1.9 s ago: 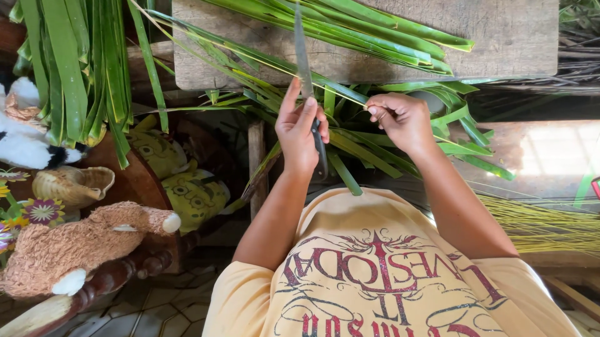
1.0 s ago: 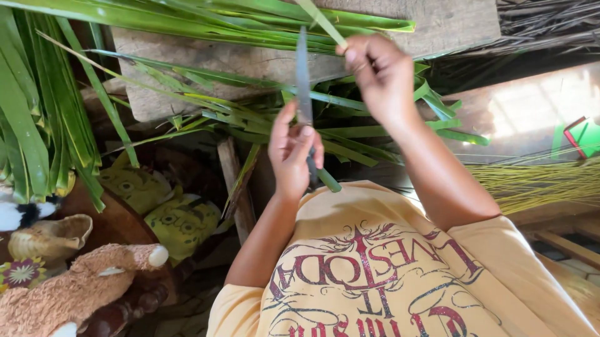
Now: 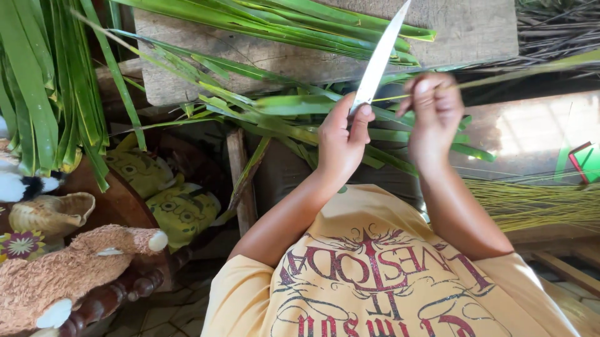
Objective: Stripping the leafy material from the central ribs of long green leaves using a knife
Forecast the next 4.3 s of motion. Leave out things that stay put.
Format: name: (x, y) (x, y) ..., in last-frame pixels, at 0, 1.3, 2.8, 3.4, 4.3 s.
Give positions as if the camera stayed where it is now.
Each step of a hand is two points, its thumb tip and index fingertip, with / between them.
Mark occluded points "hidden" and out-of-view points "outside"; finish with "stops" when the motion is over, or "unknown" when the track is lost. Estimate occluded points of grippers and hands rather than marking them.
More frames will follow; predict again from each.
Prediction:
black-handled knife: (362, 98) (311, 99) (312, 107) (288, 98) (285, 97)
long green palm leaf with rib: (450, 87) (345, 92) (328, 94) (336, 117) (367, 118)
left hand: (365, 108)/(362, 97) (316, 100)/(305, 85) (313, 117)/(307, 98) (292, 114)/(286, 98) (291, 111)/(267, 87)
right hand: (428, 81)/(420, 86) (337, 80)/(331, 70) (325, 94)/(324, 95) (342, 118)/(338, 119) (359, 119)/(357, 120)

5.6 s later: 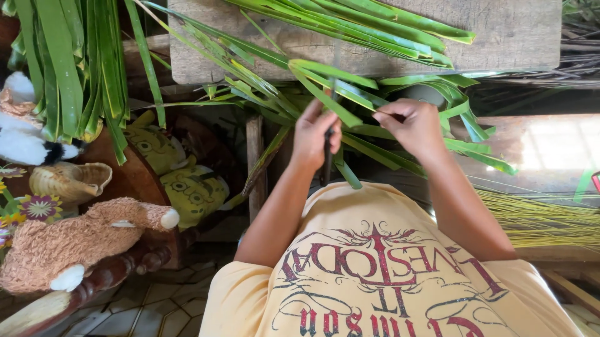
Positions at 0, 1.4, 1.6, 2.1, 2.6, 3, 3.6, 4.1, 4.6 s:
black-handled knife: (330, 110) (317, 92) (309, 90) (310, 93) (316, 105) (321, 102) (358, 117) (354, 116) (333, 107)
long green palm leaf with rib: (389, 116) (380, 116) (378, 118) (383, 114) (389, 109) (399, 117) (398, 114) (401, 119) (405, 123)
left hand: (334, 111)/(329, 91) (322, 106)/(312, 84) (311, 106)/(287, 78) (313, 99)/(300, 78) (308, 101)/(319, 84) (324, 110)/(306, 86) (360, 124)/(355, 96) (358, 120)/(350, 97) (336, 108)/(326, 89)
right hand: (377, 115)/(375, 114) (353, 107)/(350, 101) (354, 106)/(345, 105) (366, 115)/(363, 122) (375, 106)/(370, 104) (372, 102)/(365, 98) (369, 106)/(367, 105) (371, 105)/(369, 110) (371, 106)/(367, 105)

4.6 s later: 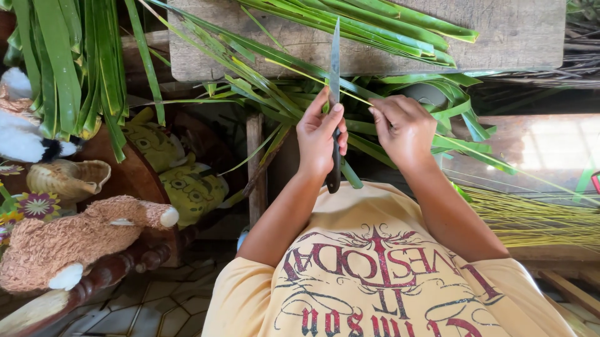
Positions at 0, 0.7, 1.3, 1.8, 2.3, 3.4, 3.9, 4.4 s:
black-handled knife: (335, 105) (324, 98) (303, 89) (368, 116) (321, 85) (459, 165) (469, 177) (447, 158)
long green palm leaf with rib: (408, 122) (411, 125) (423, 125) (415, 126) (462, 145) (532, 191) hidden hidden
left hand: (338, 106)/(328, 87) (329, 101)/(319, 82) (306, 95)/(296, 78) (373, 124)/(365, 96) (329, 94)/(315, 75) (457, 179)/(465, 161) (473, 187)/(474, 174) (453, 174)/(453, 154)
right hand: (374, 104)/(370, 103) (379, 109)/(372, 109) (388, 108)/(383, 110) (376, 106)/(374, 110) (424, 135)/(422, 133) (469, 185)/(468, 180) (469, 195)/(466, 195) (485, 171)/(485, 155)

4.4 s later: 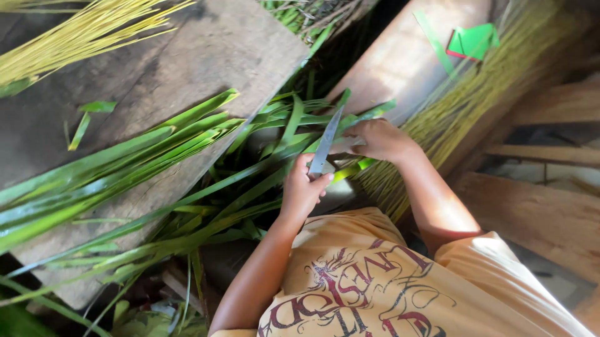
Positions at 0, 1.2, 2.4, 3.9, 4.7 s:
black-handled knife: (316, 168) (185, 239) (214, 225) (147, 245) (161, 237)
long green palm leaf with rib: hidden (109, 156) (120, 215) (156, 227) (168, 220)
left hand: (330, 177)/(319, 160) (191, 240)/(182, 229) (217, 231)/(199, 214) (157, 250)/(136, 249) (170, 239)/(154, 237)
right hand: (351, 149)/(343, 135) (145, 145)/(144, 142) (215, 207)/(217, 211) (248, 190)/(246, 195) (238, 189)/(234, 189)

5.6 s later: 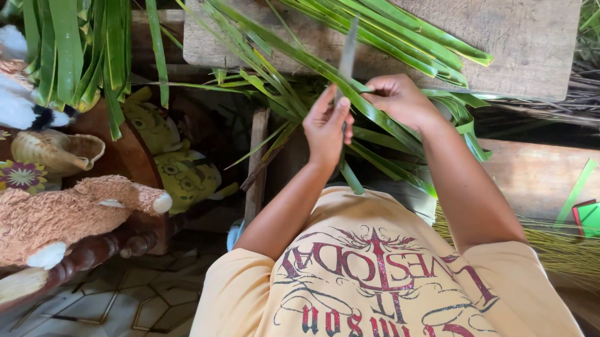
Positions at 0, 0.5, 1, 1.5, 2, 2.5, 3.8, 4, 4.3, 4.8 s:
black-handled knife: (340, 94) (330, 85) (341, 92) (337, 94) (321, 97) (356, 124) (363, 112) (369, 120) (362, 117) (328, 84)
long green palm leaf with rib: (345, 88) (346, 89) (353, 93) (351, 103) (351, 105) (410, 45) (332, 55) (346, 69) (367, 95) (348, 91)
left hand: (345, 102)/(334, 86) (330, 94)/(321, 76) (344, 101)/(332, 77) (341, 101)/(333, 78) (323, 100)/(318, 94) (362, 120)/(357, 119) (365, 119)/(358, 89) (372, 123)/(366, 94) (364, 112)/(358, 92) (329, 93)/(319, 75)
right hand: (363, 98)/(359, 97) (371, 103)/(364, 99) (348, 87)/(342, 78) (342, 88)/(349, 88) (339, 107)/(338, 95) (391, 34)/(390, 51) (376, 108)/(375, 114) (379, 97)/(376, 100) (371, 102)/(380, 112) (373, 109)/(371, 114)

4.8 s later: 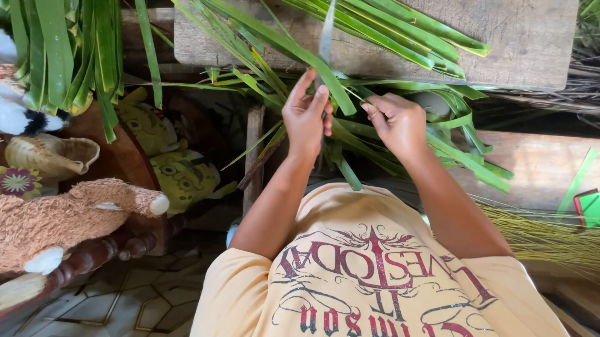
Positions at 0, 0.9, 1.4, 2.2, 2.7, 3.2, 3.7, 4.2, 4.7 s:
black-handled knife: (322, 80) (330, 84) (314, 72) (336, 82) (360, 108) (356, 106) (355, 107) (364, 122) (358, 117)
long green palm leaf with rib: (342, 86) (338, 80) (330, 79) (343, 80) (321, 63) (315, 81) (311, 54) (343, 78) (346, 78)
left hand: (323, 89)/(312, 70) (335, 94)/(323, 73) (319, 86)/(304, 67) (335, 90)/(327, 64) (362, 112)/(361, 89) (357, 117)/(358, 99) (355, 116)/(352, 91) (367, 117)/(364, 98) (363, 117)/(360, 99)
right hand: (368, 104)/(366, 109) (346, 87)/(334, 79) (355, 97)/(332, 79) (354, 101)/(351, 82) (367, 115)/(367, 108) (366, 124)/(366, 115) (381, 112)/(380, 118) (378, 111)/(381, 114) (373, 110)/(373, 119)

